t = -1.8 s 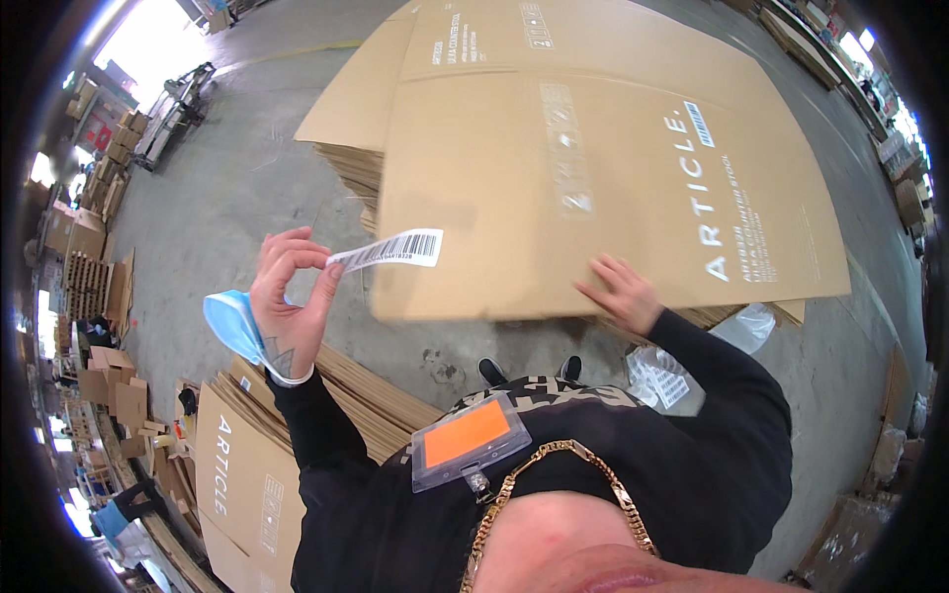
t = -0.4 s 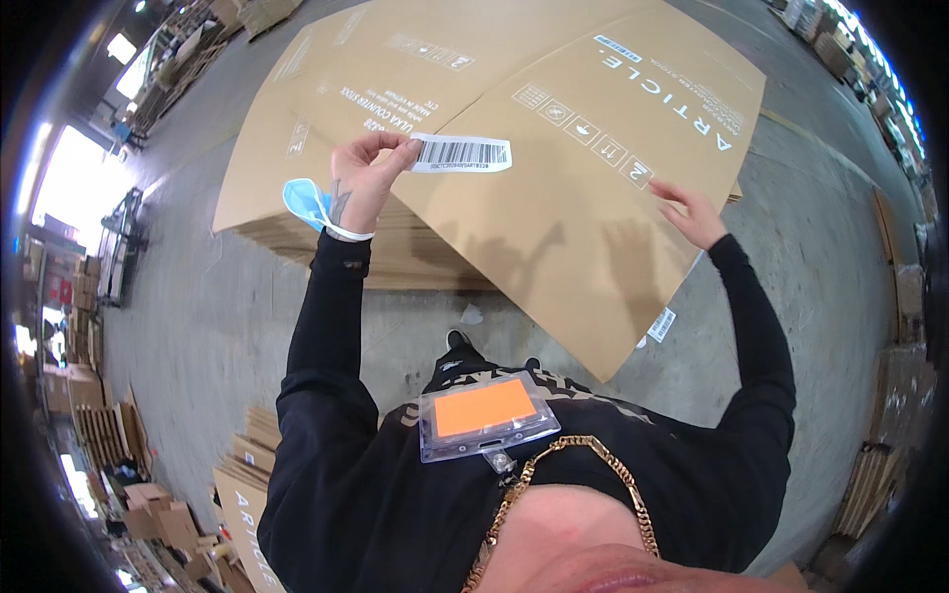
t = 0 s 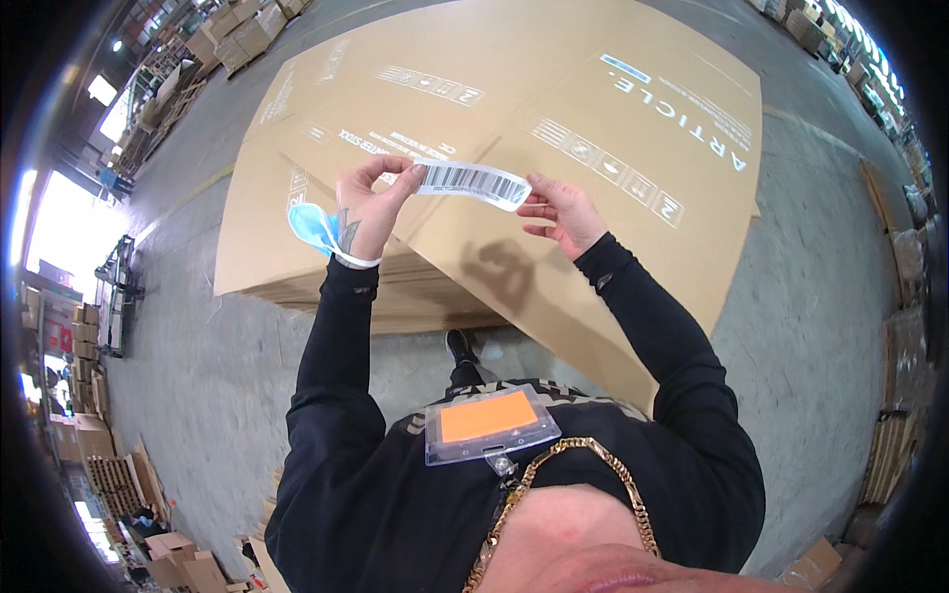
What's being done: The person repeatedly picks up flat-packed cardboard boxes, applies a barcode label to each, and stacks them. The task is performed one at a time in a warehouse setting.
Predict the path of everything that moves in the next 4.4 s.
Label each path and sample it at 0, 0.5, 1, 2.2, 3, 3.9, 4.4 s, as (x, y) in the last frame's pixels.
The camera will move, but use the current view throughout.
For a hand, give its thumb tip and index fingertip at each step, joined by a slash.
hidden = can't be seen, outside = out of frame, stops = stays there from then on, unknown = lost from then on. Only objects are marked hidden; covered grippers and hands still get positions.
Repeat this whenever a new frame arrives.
white barcode label: (470, 181) (344, 144) (335, 138) (295, 108) (325, 130) stops
left hand: (419, 169)/(414, 171) (322, 155)/(325, 157) (319, 183)/(320, 174) (321, 138)/(316, 145) (341, 143)/(340, 150) (333, 143)/(334, 153) (342, 144)/(338, 151)
right hand: (534, 173)/(529, 188) (396, 138)/(406, 152) (381, 119)/(382, 123) (293, 91)/(301, 84) (318, 127)/(322, 117) (318, 135)/(321, 125) (318, 134)/(320, 125)

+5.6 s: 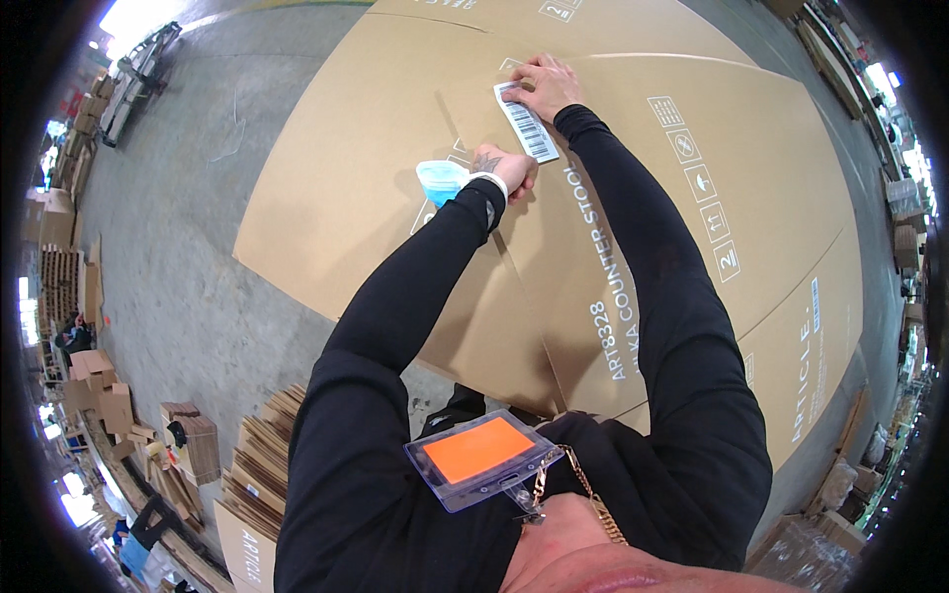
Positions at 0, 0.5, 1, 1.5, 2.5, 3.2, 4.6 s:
flat-packed Article cardboard box: (697, 267) (697, 267) (697, 267) (697, 267) (697, 267) (729, 348) (749, 502)
white barcode label: (528, 125) (521, 113) (524, 122) (537, 104) (537, 104) (537, 104) hidden
left hand: (533, 168)/(527, 178) (570, 173)/(536, 106) (575, 231)/(549, 151) (575, 224)/(548, 145) (531, 262)/(522, 195) (600, 477)/(591, 468) outside
right hand: (503, 96)/(511, 80) (498, 95)/(507, 77) (506, 98)/(515, 78) (522, 103)/(511, 61) (691, 428)/(695, 426) (704, 511)/(695, 493) (814, 556)/(819, 567)

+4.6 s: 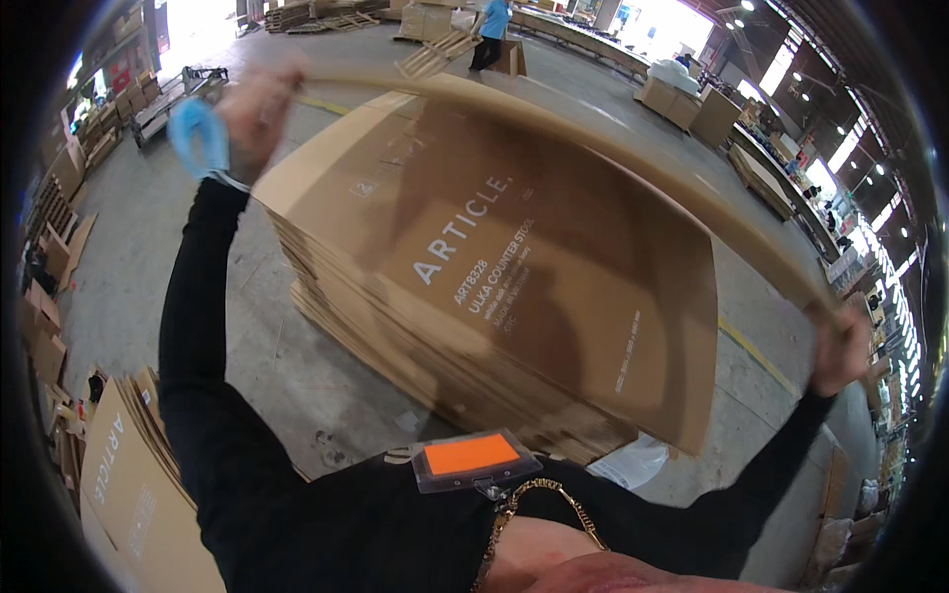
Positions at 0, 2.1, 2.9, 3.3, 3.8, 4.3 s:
flat-packed Article cardboard box: (571, 130) (597, 148) (543, 206) (544, 209) (578, 229) (593, 247)
left hand: (285, 95)/(293, 65) (446, 96)/(407, 76) (402, 192)/(398, 165) (403, 198)/(400, 168) (432, 247)/(469, 213) (563, 406)/(551, 403)
right hand: (824, 320)/(842, 313) (757, 119)/(774, 84) (548, 322)/(581, 283) (571, 322)/(576, 289) (552, 318)/(558, 300) (567, 498)/(566, 497)

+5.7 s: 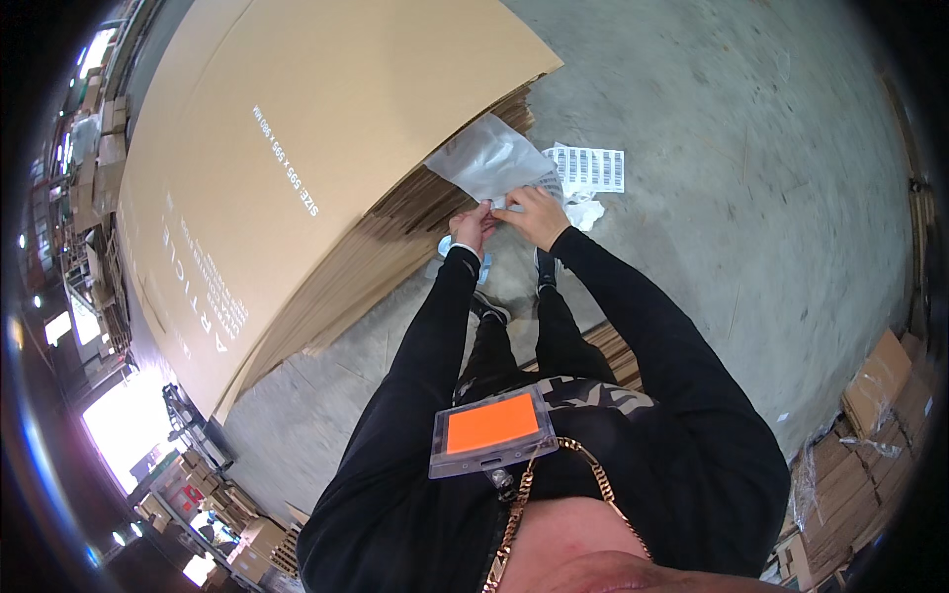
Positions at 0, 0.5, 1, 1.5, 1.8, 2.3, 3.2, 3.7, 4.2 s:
white barcode label: hidden hidden hidden (499, 211) (502, 215) (414, 273) (216, 427) (180, 376) (165, 315)
long glossy label backing sheet: (494, 160) (492, 159) (491, 160) (491, 163) (491, 164) (498, 167) (455, 205) (455, 205) hidden
left hand: (486, 197)/(491, 206) (489, 198)/(491, 209) (488, 198)/(489, 209) (487, 199)/(490, 211) (482, 200)/(485, 212) (473, 200)/(469, 205) (201, 379)/(196, 376) (172, 380)/(174, 387) (188, 339)/(191, 330)
right hand: (509, 220)/(497, 215) (510, 220)/(501, 217) (513, 219)/(499, 214) (519, 225)/(503, 221) (533, 230)/(523, 226) (642, 263)/(634, 262) (193, 361)/(198, 350) (210, 318)/(226, 306) (164, 253)/(175, 248)

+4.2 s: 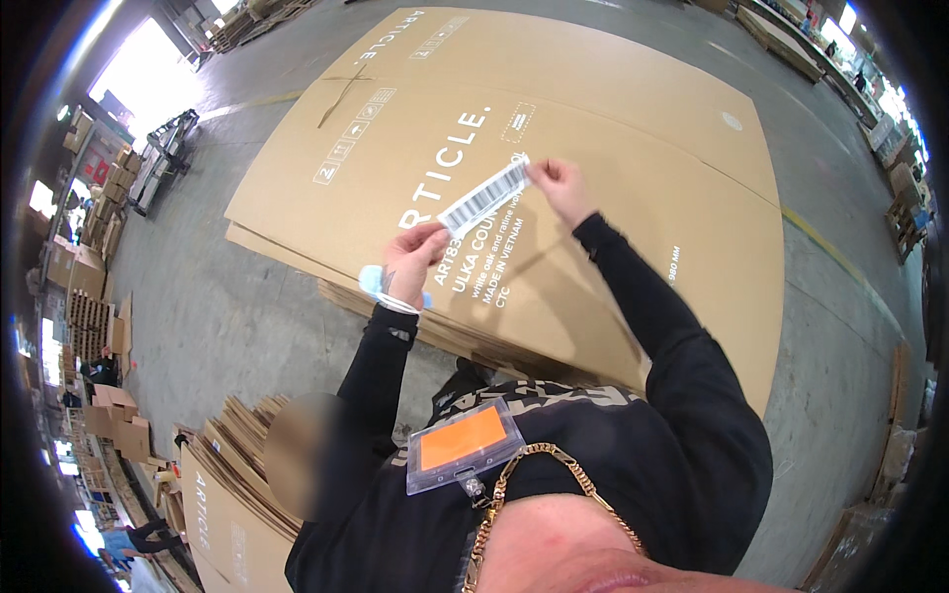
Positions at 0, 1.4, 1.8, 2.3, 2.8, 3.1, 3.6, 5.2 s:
white barcode label: (485, 197) (525, 133) stops
left hand: (446, 229)/(447, 224) (493, 134)/(516, 142) (495, 135)/(515, 142) (498, 137)/(517, 143) (469, 166)/(500, 168) (421, 251)/(474, 241) (483, 301)/(479, 252) (400, 286)/(431, 283)
right hand: (528, 163)/(528, 172) (525, 114)/(539, 104) (525, 114)/(539, 102) (528, 104)/(535, 88) (498, 195)/(497, 167) (477, 329)/(494, 349) (511, 196)/(524, 169) (710, 373)/(704, 366)

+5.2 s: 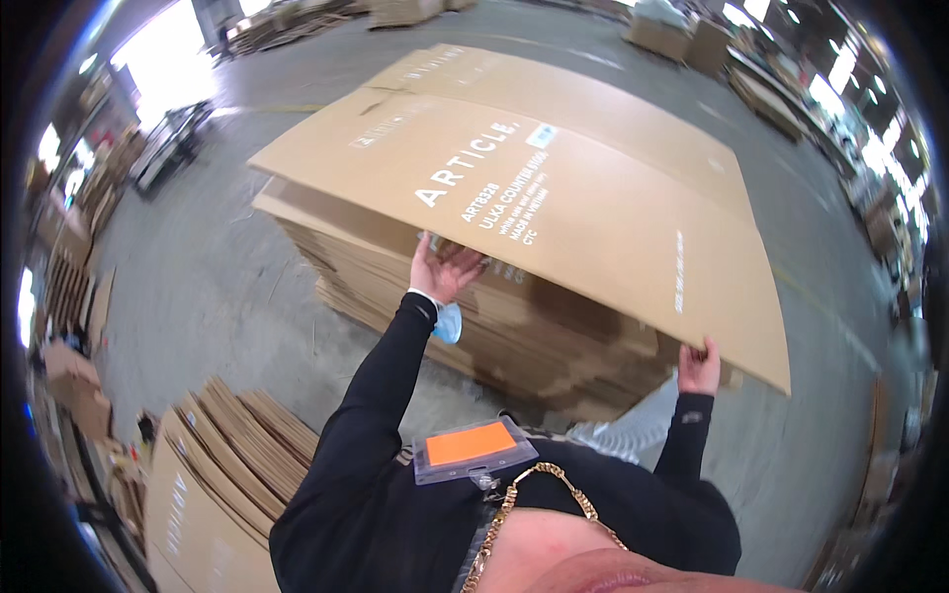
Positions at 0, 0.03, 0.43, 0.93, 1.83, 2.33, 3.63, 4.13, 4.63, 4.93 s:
flat-packed Article cardboard box: (549, 160) (545, 159) (554, 178) (401, 176) outside outside hidden hidden hidden hidden
long glossy label backing sheet: (641, 423) (641, 423) (641, 423) (641, 423) (641, 423) (641, 423) (641, 423) (641, 423) (693, 382) (689, 382)
left hand: (435, 232)/(459, 240) (425, 226)/(451, 228) (436, 182)/(441, 180) (234, 234)/(236, 218) outside outside (572, 291)/(607, 258) (653, 382)/(655, 382) (671, 386)/(664, 385) (672, 394)/(664, 396)
right hand: (710, 335)/(704, 331) (713, 334)/(708, 329) (718, 328)/(708, 312) (769, 273)/(756, 253) (242, 484)/(238, 479) (239, 479)/(238, 475) (643, 313)/(645, 291) (664, 424)/(665, 423) (671, 435)/(672, 433) (672, 419)/(673, 419)

